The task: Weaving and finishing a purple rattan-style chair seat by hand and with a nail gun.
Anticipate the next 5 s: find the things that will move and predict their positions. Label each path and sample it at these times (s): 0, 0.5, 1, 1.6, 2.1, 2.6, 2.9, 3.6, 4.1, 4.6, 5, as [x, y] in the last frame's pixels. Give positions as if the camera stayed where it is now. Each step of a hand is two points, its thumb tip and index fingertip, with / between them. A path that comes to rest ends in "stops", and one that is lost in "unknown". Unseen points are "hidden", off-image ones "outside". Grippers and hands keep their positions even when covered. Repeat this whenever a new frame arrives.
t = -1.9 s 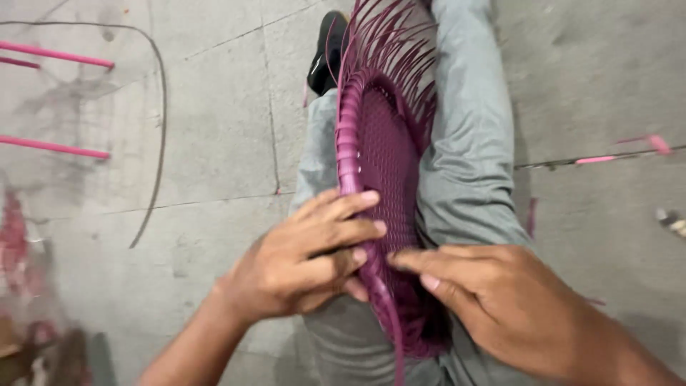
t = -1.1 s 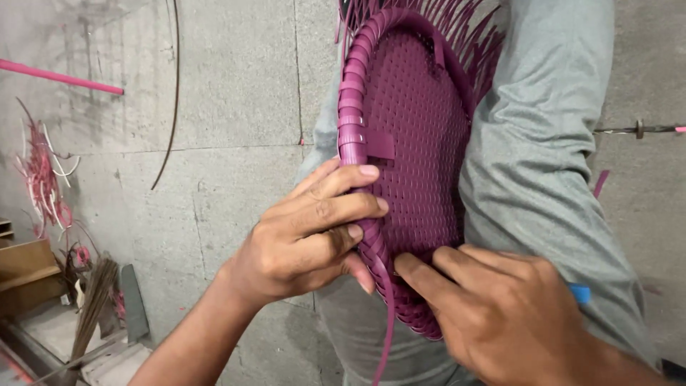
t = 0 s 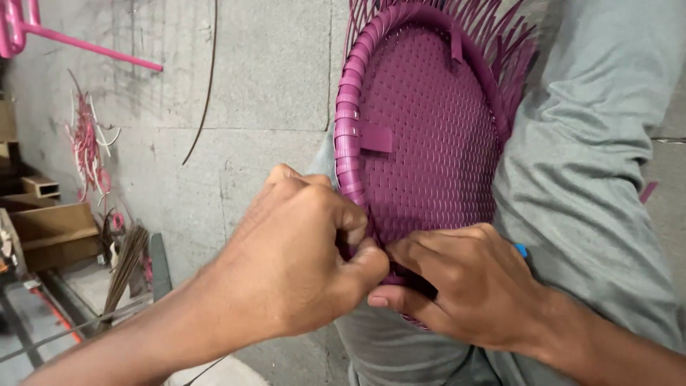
purple woven round chair seat: [420, 150] [422, 156] [433, 147] [395, 136] [418, 142] [449, 125] [457, 117] [603, 114] outside [640, 161] [608, 167]
blue-handled weaving tool: [518, 251] [498, 254] [481, 257] hidden hidden hidden hidden [594, 272] outside outside outside
left hand: [371, 254]/[338, 276] [372, 264]/[343, 270] [390, 274]/[428, 251] [405, 281]/[418, 267] [415, 294]/[442, 260] [444, 284]/[462, 270] [438, 289]/[466, 268] [567, 274]/[634, 246] [671, 324]/outside outside [629, 287]/[575, 284]
right hand: [375, 307]/[401, 265] [380, 310]/[397, 258] [435, 265]/[448, 269] [536, 297]/[546, 281] [495, 290]/[496, 259] [449, 295]/[495, 256] [468, 295]/[508, 252] [656, 322]/[627, 253] outside [662, 333]/[662, 307] [600, 321]/[595, 311]

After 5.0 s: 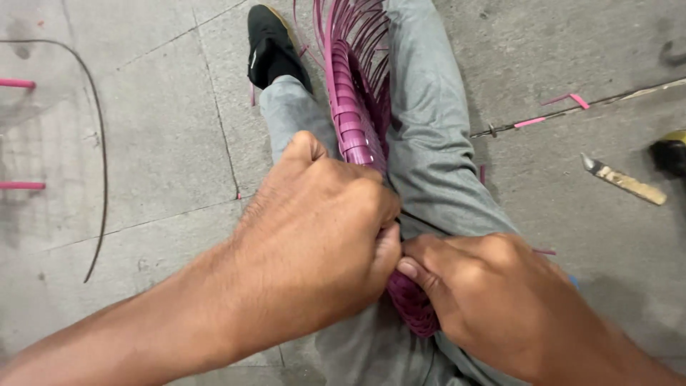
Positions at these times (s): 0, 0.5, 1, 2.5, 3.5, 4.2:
purple woven round chair seat: [370, 166] [386, 157] [355, 157] [315, 176] [314, 188] [312, 190]
blue-handled weaving tool: [570, 282] [486, 266] hidden hidden [327, 279] [332, 264]
left hand: [388, 234]/[366, 245] [416, 265]/[429, 223] [382, 260]/[395, 237] [308, 282]/[325, 283] [277, 269]/[263, 280] [285, 309]/[292, 267]
right hand: [415, 270]/[418, 266] [435, 299]/[424, 265] [493, 337]/[537, 349] [319, 298]/[319, 265] [306, 323]/[299, 266] [298, 279]/[306, 270]

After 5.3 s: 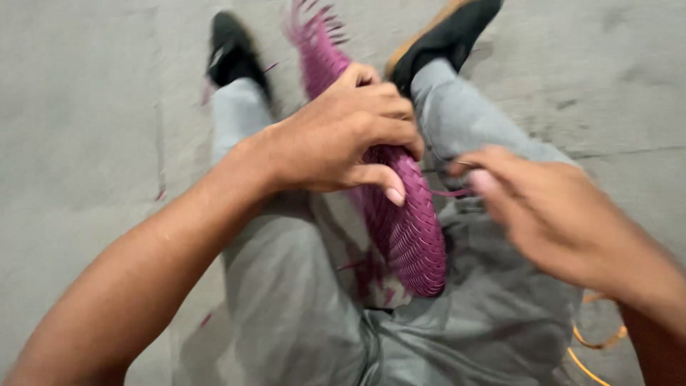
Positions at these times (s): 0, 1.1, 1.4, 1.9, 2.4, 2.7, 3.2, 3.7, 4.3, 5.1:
purple woven round chair seat: [375, 177] [381, 139] [385, 126] [378, 128] [352, 166] [336, 180] [341, 165] [370, 96] outside outside
blue-handled weaving tool: [467, 166] hidden hidden [460, 98] [427, 176] [409, 219] [439, 160] [465, 109] outside outside
left hand: [399, 212]/[415, 158] [439, 145]/[462, 120] [445, 134]/[469, 78] [435, 123]/[454, 92] [303, 168]/[319, 130] [281, 192]/[300, 160] [262, 166]/[269, 134] [307, 51]/[303, 19] outside outside
right hand: [477, 180]/[466, 165] [445, 165]/[478, 144] [442, 156]/[482, 119] [434, 137]/[483, 108] [456, 241]/[461, 186] [407, 272]/[404, 211] [409, 228]/[410, 196] [427, 130]/[443, 117] outside outside

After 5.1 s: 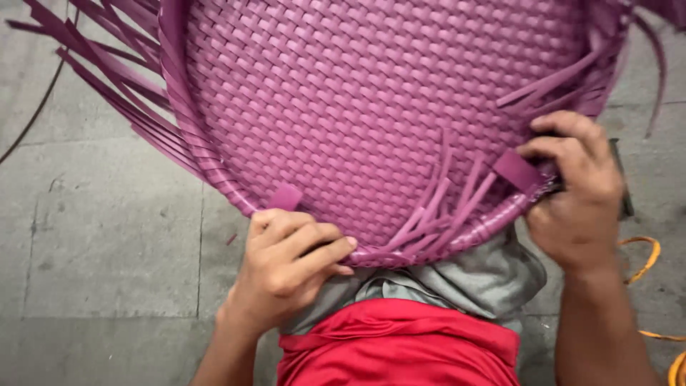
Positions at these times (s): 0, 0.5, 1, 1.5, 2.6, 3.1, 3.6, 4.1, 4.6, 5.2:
purple woven round chair seat: [381, 75] [381, 77] [379, 70] [379, 72] [411, 74] [414, 81] [426, 84] [423, 56] [428, 59] [394, 30]
blue-handled weaving tool: [552, 184] [542, 206] [543, 202] [557, 211] hidden hidden hidden hidden hidden hidden
left hand: [348, 272]/[350, 242] [441, 289]/[424, 216] [433, 279]/[428, 217] [432, 279]/[423, 220] [358, 217]/[365, 177] [354, 220]/[356, 189] [388, 269]/[396, 246] [389, 214]/[395, 192] [394, 220]/[395, 202] [407, 220]/[406, 201]
right hand: [515, 162]/[530, 154] [518, 179]/[532, 161] [515, 185]/[526, 163] [533, 201]/[524, 174] [567, 269]/[565, 262] [472, 266]/[489, 234] [490, 251]/[527, 219] [444, 206]/[445, 185] [434, 192]/[449, 176] [574, 185]/[585, 189]

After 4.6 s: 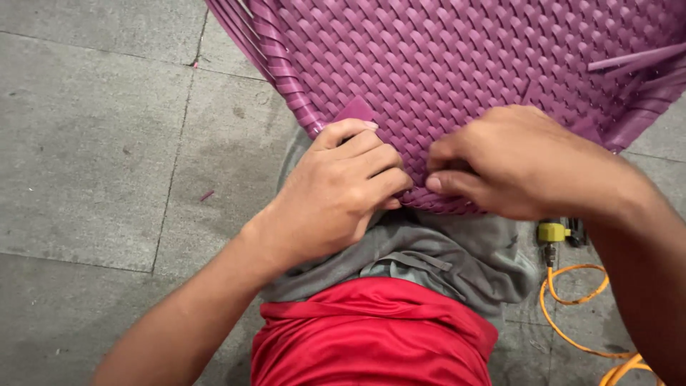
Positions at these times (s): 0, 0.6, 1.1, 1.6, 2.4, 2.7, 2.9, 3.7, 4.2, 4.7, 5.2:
purple woven round chair seat: [461, 54] [442, 11] outside hidden outside outside outside outside outside outside outside
yellow and black nail gun: [560, 227] [560, 227] [560, 227] [560, 227] [560, 227] [560, 227] [560, 227] outside outside outside outside
left hand: [396, 205]/[402, 185] [414, 203]/[418, 182] [650, 205]/outside unknown
right hand: [435, 188]/[450, 176] [572, 195]/[580, 200] outside unknown

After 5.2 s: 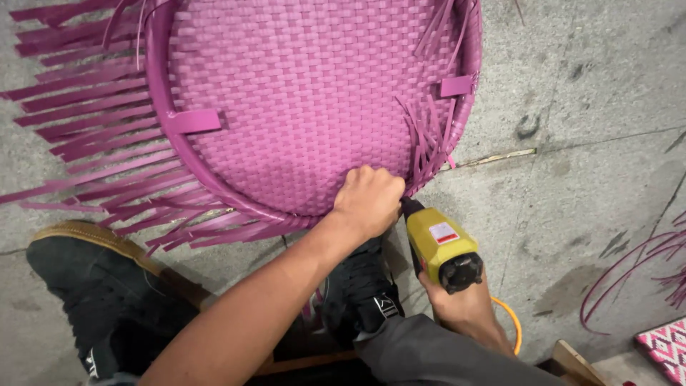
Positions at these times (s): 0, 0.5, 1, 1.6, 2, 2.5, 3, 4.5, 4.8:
purple woven round chair seat: [311, 71] [315, 63] [315, 82] [336, 70] [337, 73] [334, 76] [331, 78] [320, 78] [318, 79]
yellow and black nail gun: [442, 249] [437, 253] [541, 214] stops
small knife with tan handle: [454, 314] [454, 314] [454, 314] [457, 237] [427, 223] [426, 218] [426, 218] [417, 240] [419, 240]
left hand: [392, 204]/[389, 195] [393, 191]/[393, 187] [404, 210]/[391, 194] [431, 193]/[430, 186] [418, 190]/[414, 182] [415, 186]/[414, 180] [411, 186]/[410, 181] [428, 176]/[425, 165] [420, 175]/[416, 168]
right hand: [422, 275]/[427, 251] [423, 267]/[429, 247] [514, 230]/[560, 195] [435, 236]/[443, 228] [413, 213]/[399, 210] [412, 212]/[401, 208] [416, 211]/[404, 209] [412, 238]/[411, 233] [412, 241]/[411, 235]

